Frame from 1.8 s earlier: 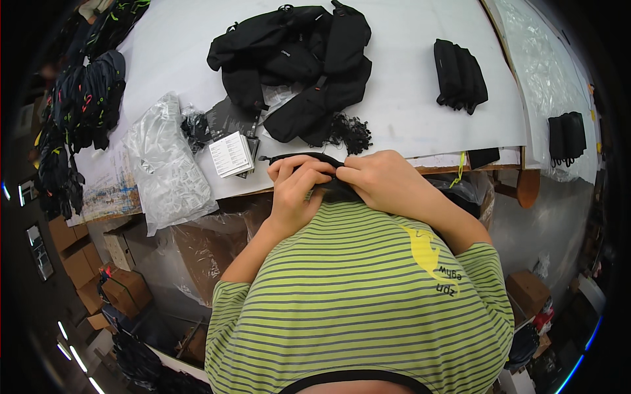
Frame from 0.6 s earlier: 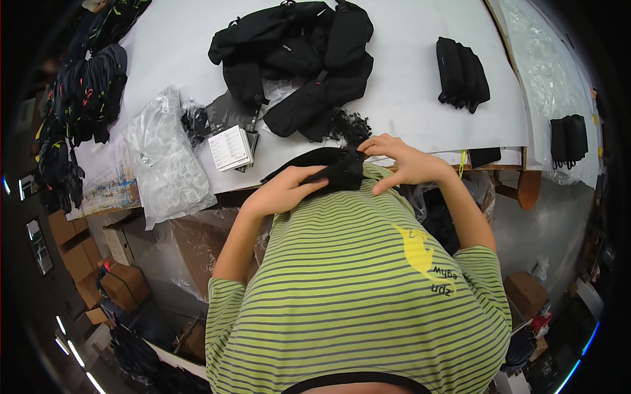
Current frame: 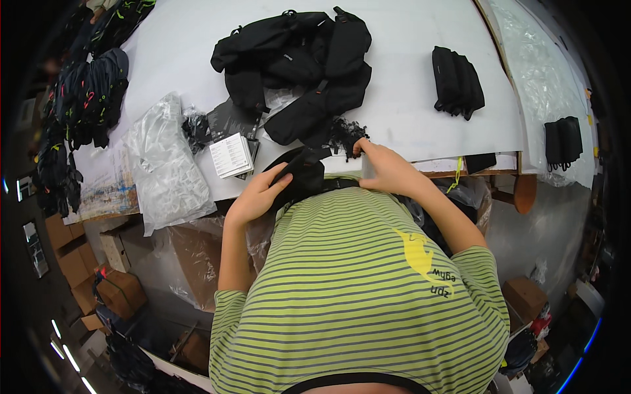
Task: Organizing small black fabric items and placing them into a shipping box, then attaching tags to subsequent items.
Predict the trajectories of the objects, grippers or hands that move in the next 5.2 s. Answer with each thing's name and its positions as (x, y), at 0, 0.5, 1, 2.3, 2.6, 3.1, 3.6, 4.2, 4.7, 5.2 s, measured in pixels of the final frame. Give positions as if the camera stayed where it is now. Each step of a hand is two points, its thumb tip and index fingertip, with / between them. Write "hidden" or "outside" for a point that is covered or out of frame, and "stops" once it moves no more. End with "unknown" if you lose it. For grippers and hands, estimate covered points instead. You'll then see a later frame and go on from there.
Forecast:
black zippered pouch: (299, 175) (308, 177) (318, 177) (316, 158) (314, 131) (309, 121) (277, 120) (330, 152) (284, 126) (297, 110)
black and white hang tag: hidden (411, 92) (344, 97) hidden hidden hidden hidden hidden hidden hidden
left hand: (290, 176)/(289, 166) (299, 182)/(294, 176) (327, 195)/(319, 189) (325, 172)/(327, 159) (270, 119)/(267, 119) (303, 111)/(299, 104) (287, 114)/(287, 95) (336, 127)/(338, 117) (279, 90)/(300, 86) (277, 100)/(293, 93)
right hand: (361, 180)/(357, 152) (416, 96)/(410, 94) (346, 98)/(332, 110) (346, 176)/(356, 165) (371, 167)/(386, 159) (360, 153)/(373, 147) (335, 141)/(342, 133) (364, 78)/(361, 67) (333, 164)/(338, 158) (337, 140)/(308, 121)

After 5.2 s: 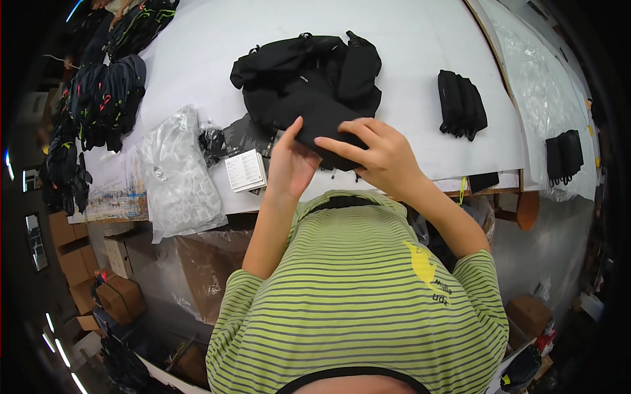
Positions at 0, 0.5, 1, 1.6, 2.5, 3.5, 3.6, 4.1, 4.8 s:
black zippered pouch: (320, 128) (346, 159) (464, 97) (442, 96) (422, 98) stops
black and white hang tag: hidden hidden hidden (236, 175) (239, 170) (311, 158) (321, 162) (333, 167) (345, 180)
thin black tag string: hidden hidden hidden hidden (402, 158) (364, 151) (352, 156) (348, 155) (347, 153)
left hand: (295, 119)/(310, 114) (310, 156)/(314, 142) (228, 168)/(211, 161) (237, 180)/(219, 179) (241, 176)/(220, 172) (323, 161)/(311, 147) (332, 161)/(325, 154) (340, 167)/(334, 164) (341, 147)/(341, 150)
right hand: (350, 158)/(326, 140) (378, 152)/(371, 142) (470, 124)/(472, 113) (438, 112)/(447, 106) (414, 162)/(418, 162) (370, 151)/(371, 156) (359, 154)/(359, 155) (351, 158)/(352, 157) (355, 151)/(355, 158)

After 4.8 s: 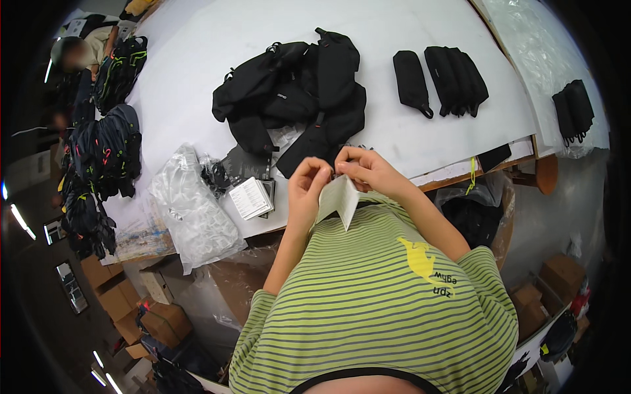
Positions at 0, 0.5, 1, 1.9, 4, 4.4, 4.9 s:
black zippered pouch: (302, 148) (298, 153) (303, 183) (290, 204) (303, 196) (315, 213) (316, 204)
black and white hang tag: (338, 200) (366, 151) (348, 169) (314, 202) (330, 181) (331, 195) (339, 178)
thin black tag string: (334, 173) (367, 154) (308, 203) (309, 210) (320, 201) (321, 194) (336, 189)
left hand: (327, 167)/(329, 170) (322, 131)/(315, 127) (303, 210)/(300, 201) (288, 214)/(290, 212) (319, 202)/(316, 203) (314, 196)/(318, 194) (306, 217)/(300, 206)
right hand: (340, 171)/(342, 176) (366, 155)/(369, 159) (315, 203)/(316, 198) (324, 208)/(328, 201) (323, 198)/(326, 199) (319, 178)/(324, 183) (350, 162)/(355, 173)

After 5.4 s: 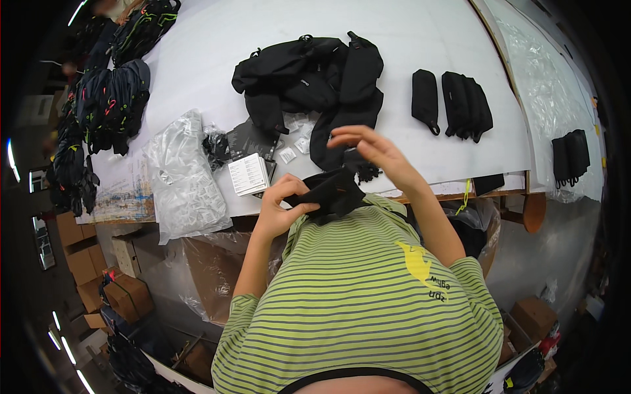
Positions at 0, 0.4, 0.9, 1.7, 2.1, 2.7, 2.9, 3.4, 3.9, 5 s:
black zippered pouch: (330, 195) (323, 211) (317, 193) (345, 190) (350, 184) (355, 176) (348, 164) (354, 195) (361, 173) (348, 162)
black and white hang tag: (355, 161) (360, 203) (356, 198) (373, 118) (387, 106) (405, 68) (354, 111) hidden hidden hidden
small white silica gel packet: (287, 155) (287, 155) (287, 155) (287, 155) (287, 155) (287, 155) (287, 155) (287, 155) hidden (347, 147)
left hand: (314, 207)/(307, 197) (308, 230)/(305, 220) (305, 207)/(310, 192) (335, 206)/(327, 195) (337, 191)/(330, 181) (340, 185)/(339, 177) (334, 181)/(325, 168) (340, 194)/(337, 182) (292, 160)/(290, 148) (333, 144)/(330, 136)
right hand: (364, 147)/(343, 145) (357, 205)/(352, 196) (346, 223)/(345, 187) (384, 111)/(370, 119) (396, 96)/(393, 105) (413, 56)/(409, 64) (365, 107)/(366, 110) (353, 185)/(362, 177) (373, 176)/(384, 170) (360, 172)/(370, 161)

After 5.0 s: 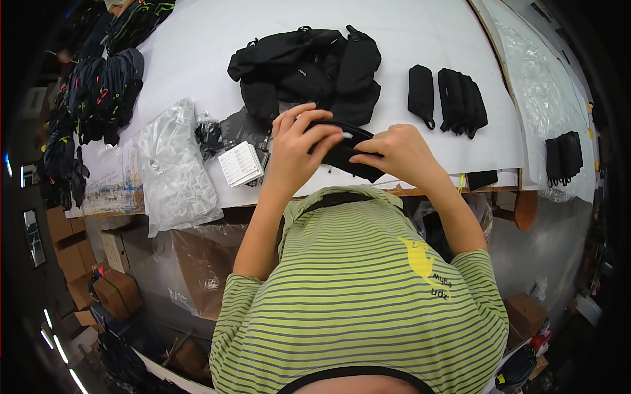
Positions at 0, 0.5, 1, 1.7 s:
black zippered pouch: (345, 151) (320, 133) (349, 153) (300, 130)
left hand: (331, 132)/(328, 124) (308, 122)/(305, 112) (350, 139)/(347, 124) (279, 100)/(299, 101)
right hand: (357, 161)/(367, 151) (357, 134)/(360, 141) (370, 102)/(366, 87) (348, 169)/(344, 158)

